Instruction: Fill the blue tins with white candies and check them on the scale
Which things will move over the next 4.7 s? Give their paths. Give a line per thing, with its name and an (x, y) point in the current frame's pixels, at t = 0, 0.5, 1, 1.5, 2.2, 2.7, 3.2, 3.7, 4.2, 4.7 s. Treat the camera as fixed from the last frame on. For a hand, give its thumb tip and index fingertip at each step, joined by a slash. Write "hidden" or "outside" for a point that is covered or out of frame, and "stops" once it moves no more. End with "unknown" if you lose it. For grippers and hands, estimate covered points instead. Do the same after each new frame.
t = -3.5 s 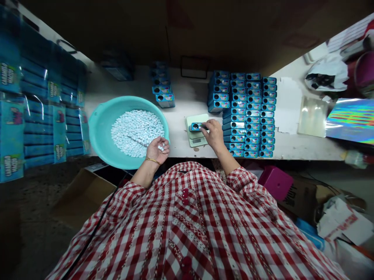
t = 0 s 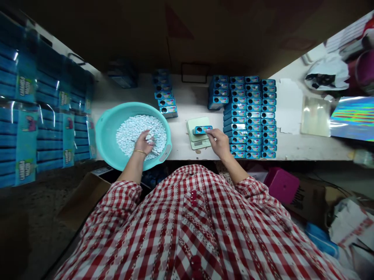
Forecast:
blue candy tin: (203, 130) (204, 130) (204, 130) (204, 130) (173, 116) stops
blue candy tin: hidden hidden hidden hidden (220, 100) (220, 103) (198, 127) (201, 128) stops
handful of white candies: (150, 138) (147, 141) (150, 144) (162, 141) (149, 145) (152, 144) (162, 141) (162, 152) (168, 149) (166, 148)
left hand: (153, 133)/(153, 134) (143, 136)/(147, 135) (151, 137)/(155, 135) (160, 135)/(163, 133) (145, 140)/(147, 137) (149, 138)/(151, 136) (161, 136)/(163, 132) (162, 143)/(166, 139) (168, 143)/(171, 138) (165, 141)/(167, 140)
right hand: (205, 135)/(201, 134) (150, 147)/(146, 143) unknown

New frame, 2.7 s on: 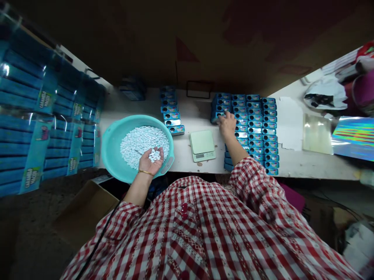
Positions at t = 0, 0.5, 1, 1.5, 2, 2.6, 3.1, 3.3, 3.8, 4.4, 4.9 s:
blue candy tin: (222, 118) (200, 142) (204, 142) (204, 142) (204, 142) (194, 143) (195, 149) (194, 148) (204, 143) stops
handful of white candies: (154, 156) (165, 153) (164, 164) (169, 161) (168, 160) (174, 154) (180, 149) (182, 147) (181, 148) (171, 156) (170, 167)
left hand: (152, 150)/(154, 148) (164, 148)/(167, 144) (165, 155)/(169, 151) (170, 155)/(174, 151) (167, 153)/(170, 152) (171, 141)/(179, 141) unknown
right hand: (218, 120)/(217, 117) (205, 144)/(201, 143) (168, 160)/(166, 159) (175, 160)/(172, 158) (188, 157)/(184, 151) (200, 148)/(198, 139) (197, 153)/(189, 146) (198, 153)/(189, 146) (208, 147)/(210, 140) (205, 155)/(203, 148) (177, 169)/(172, 165)

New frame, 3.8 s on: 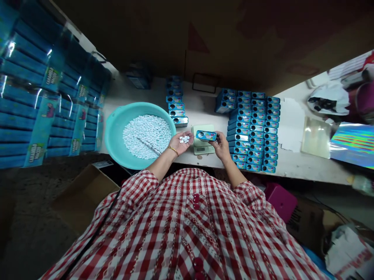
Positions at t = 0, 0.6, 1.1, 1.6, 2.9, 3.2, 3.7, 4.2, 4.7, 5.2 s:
blue candy tin: (206, 136) (208, 136) (209, 136) (209, 136) (201, 142) (202, 142) (203, 143) (207, 136) stops
handful of white candies: (184, 139) (173, 145) (172, 156) (176, 155) (185, 145) (185, 145) (188, 145) (181, 145) (177, 159) (178, 158)
left hand: (183, 133)/(188, 130) (174, 139)/(179, 135) (173, 150)/(178, 146) (175, 148)/(180, 147) (185, 137)/(191, 135) (186, 138)/(191, 136) (188, 138)/(193, 137) (183, 142)/(186, 137) (179, 154)/(182, 149) unknown
right hand: (211, 140)/(212, 133) (207, 147)/(205, 140) (179, 158)/(174, 154) (195, 150)/(193, 144) (204, 148)/(200, 139) (205, 149)/(200, 140) (206, 149)/(202, 139) (209, 139)/(211, 133) (183, 161)/(178, 157) (181, 169)/(179, 169)

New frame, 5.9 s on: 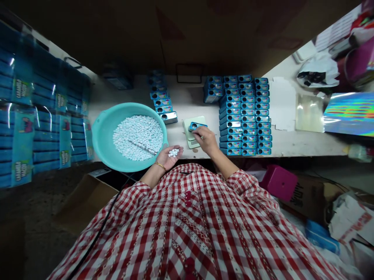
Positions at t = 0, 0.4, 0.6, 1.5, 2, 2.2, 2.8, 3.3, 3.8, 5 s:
blue candy tin: (198, 128) (198, 128) (198, 128) (198, 128) (195, 128) (177, 127) (168, 125) stops
blue candy tin: hidden hidden hidden hidden hidden hidden hidden (214, 93) (214, 93) (200, 127)
handful of white candies: (173, 152) (172, 154) (169, 155) (182, 146) (159, 153) (160, 166) (153, 168) (178, 155) (184, 155) (180, 151)
teal basin of white candies: (130, 137) (130, 137) (130, 137) (130, 137) (130, 137) (129, 136) (124, 134) stops
left hand: (174, 148)/(177, 146) (173, 149)/(175, 146) (171, 151)/(173, 148) (184, 143)/(189, 136) (165, 144)/(167, 143) (167, 155)/(169, 155) (157, 156)/(158, 155) (180, 149)/(186, 148) (185, 151)/(188, 149) (180, 145)/(185, 142)
right hand: (192, 134)/(190, 136) (178, 149)/(174, 149) (175, 162)/(172, 161) (186, 141)/(184, 140) (196, 131)/(193, 124) (181, 130)/(177, 123) (175, 132)/(171, 126) (182, 161)/(179, 159) (210, 139)/(207, 137) (192, 141)/(187, 138)

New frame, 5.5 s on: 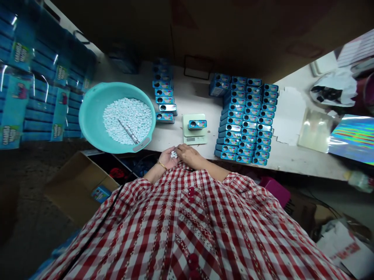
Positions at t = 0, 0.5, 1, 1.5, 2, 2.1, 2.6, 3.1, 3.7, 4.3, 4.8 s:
blue candy tin: (198, 124) (198, 124) (198, 124) (198, 124) (198, 124) (198, 124) (198, 124) (198, 124) (198, 124) (166, 124) (167, 124)
handful of white candies: (174, 155) (176, 145) (176, 144) (176, 146) (173, 156) (173, 155) (180, 146) (175, 148) (174, 154) (162, 144) (165, 145)
left hand: (175, 147)/(177, 147) (178, 139)/(182, 136) (177, 138)/(184, 134) (176, 139)/(183, 137) (176, 149)/(181, 147) (176, 148)/(180, 147) (181, 139)/(184, 138) (176, 142)/(181, 141) (175, 148)/(180, 146) (163, 140)/(166, 135) (168, 140)/(171, 136)
right hand: (179, 155)/(175, 153) (183, 144)/(179, 142) (193, 126)/(189, 125) (184, 143)/(178, 140) (177, 158)/(175, 157) (178, 157)/(175, 155) (186, 140)/(183, 141) (184, 144)/(180, 143) (184, 144)/(182, 141) (171, 126)/(169, 119) (219, 91)/(215, 93)

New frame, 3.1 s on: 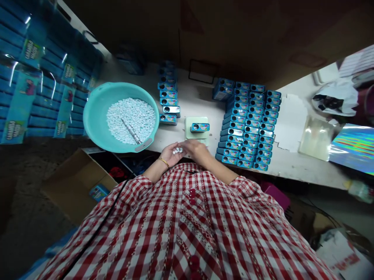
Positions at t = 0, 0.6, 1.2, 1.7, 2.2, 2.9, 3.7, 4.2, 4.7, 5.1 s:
blue candy tin: (200, 128) (200, 128) (169, 126) stops
blue candy tin: hidden hidden (223, 89) (223, 90) (199, 126) (199, 129) stops
handful of white candies: (178, 150) (176, 156) (164, 145) (168, 146) (175, 146) (175, 160) (178, 152) (174, 145) (179, 145) (184, 146)
left hand: (178, 144)/(183, 143) (177, 150)/(183, 148) (165, 141)/(168, 137) (171, 141)/(173, 138) (179, 140)/(182, 138) (179, 150)/(183, 153) (181, 144)/(188, 144) (180, 144)/(178, 144) (184, 148)/(184, 148) (182, 141)/(182, 143)
right hand: (187, 146)/(182, 145) (186, 147)/(184, 143) (174, 128)/(173, 121) (223, 95)/(219, 97) (197, 130)/(193, 133) (180, 161)/(177, 160) (196, 132)/(192, 133) (203, 137)/(198, 134) (214, 147)/(210, 146) (196, 142)/(192, 138)

